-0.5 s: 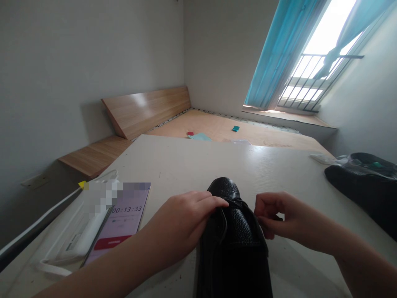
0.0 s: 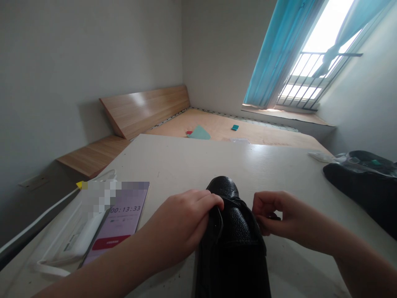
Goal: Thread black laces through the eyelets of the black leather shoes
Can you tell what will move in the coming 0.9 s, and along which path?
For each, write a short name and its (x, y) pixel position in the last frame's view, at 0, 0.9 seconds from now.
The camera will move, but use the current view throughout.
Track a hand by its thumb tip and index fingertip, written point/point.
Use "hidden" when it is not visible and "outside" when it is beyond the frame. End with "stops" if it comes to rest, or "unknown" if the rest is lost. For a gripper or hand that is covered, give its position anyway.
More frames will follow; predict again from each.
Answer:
right hand: (257, 225)/(263, 226) (252, 208)/(240, 207)

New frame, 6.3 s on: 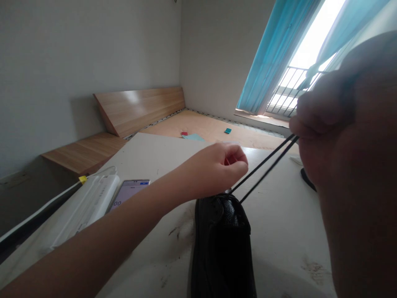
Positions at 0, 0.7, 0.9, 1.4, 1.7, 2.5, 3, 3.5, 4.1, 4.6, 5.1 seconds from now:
black leather shoe: (223, 240) (223, 240) (223, 240) (223, 240) (223, 240) (222, 232) (222, 231) (224, 232) (222, 237) (227, 236) (230, 253)
black shoelace: (261, 172) (236, 195) (231, 197) (227, 197) (227, 197) (228, 199) (228, 199) (252, 208) (222, 206) (242, 207) (280, 210)
left hand: (239, 169)/(244, 176) (231, 126)/(230, 151) (224, 146)/(217, 159) (202, 185)/(194, 197) (209, 199)/(199, 212) (209, 195)/(201, 207) (215, 198)/(209, 210) (229, 200)/(210, 215) (215, 210)/(206, 218) (225, 223)/(219, 203) (272, 217)/(269, 217)
right hand: (354, 40)/(304, 78) (291, 149)/(282, 153) (263, 199)/(256, 197) (255, 220)/(250, 222) (249, 217)/(243, 219) (250, 215)/(235, 208) (241, 211)/(237, 218) (284, 191)/(271, 184) (225, 210)/(221, 215) unknown

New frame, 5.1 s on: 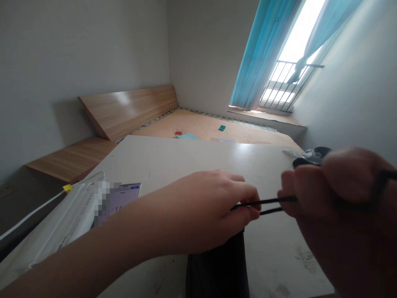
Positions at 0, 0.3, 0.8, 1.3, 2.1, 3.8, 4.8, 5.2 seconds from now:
black leather shoe: (217, 255) (217, 255) (215, 244) (214, 240) (216, 233) stops
black shoelace: (264, 206) (242, 185) (240, 173) (232, 164) (225, 174) (221, 199) (230, 200) (235, 206)
left hand: (258, 214)/(256, 214) (246, 205)/(241, 216) (263, 173)/(244, 204) (256, 163)/(242, 192) (249, 209)/(232, 217) (204, 182)/(183, 202) (217, 202)/(210, 210) (223, 207)/(219, 208)
right hand: (335, 179)/(323, 201) (277, 113)/(260, 156) (223, 233)/(217, 204) (220, 239)/(213, 202) (235, 171)/(205, 176) (243, 167)/(251, 184) (227, 194)/(235, 201) (234, 194)/(236, 205)

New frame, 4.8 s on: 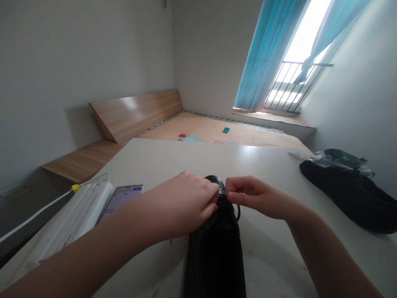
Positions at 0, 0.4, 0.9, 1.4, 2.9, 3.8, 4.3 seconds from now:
black shoelace: (228, 203) (232, 209) (225, 204) (223, 199) (223, 196) (220, 193) (227, 197)
left hand: (214, 205)/(208, 213) (221, 210)/(217, 210) (213, 204)/(204, 212) (221, 185)/(226, 195) (221, 192)/(230, 188) (225, 193)/(230, 193) (223, 201)/(229, 196)
right hand: (224, 196)/(233, 204) (230, 197)/(234, 209) (237, 197)/(247, 213) (234, 197)/(227, 200) (223, 196)/(223, 197) (227, 202)/(225, 204) (223, 199)/(226, 204)

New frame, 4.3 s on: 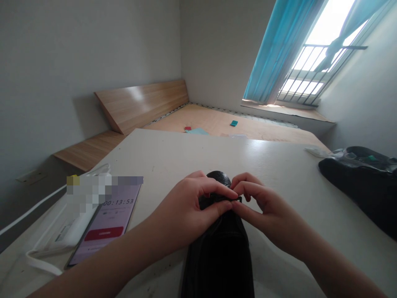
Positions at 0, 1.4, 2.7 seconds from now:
left hand: (230, 204)/(238, 199) (220, 203)/(211, 206) (219, 200)/(204, 214)
right hand: (230, 201)/(233, 207) (240, 190)/(242, 199) (242, 200)/(250, 211)

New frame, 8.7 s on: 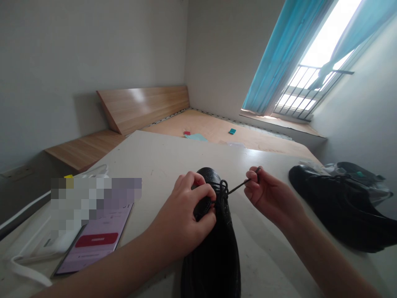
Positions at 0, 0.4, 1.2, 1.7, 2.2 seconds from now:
black shoelace: (228, 190) (227, 200) (227, 195) (218, 194) (219, 193)
left hand: (209, 208)/(213, 206) (216, 218)/(212, 217) (204, 193)/(211, 193) (206, 187)/(211, 193) (202, 198)/(213, 197)
right hand: (255, 168)/(255, 171) (239, 185)/(227, 184) (232, 203)/(229, 219) (260, 191)/(237, 222) (230, 195)/(225, 196)

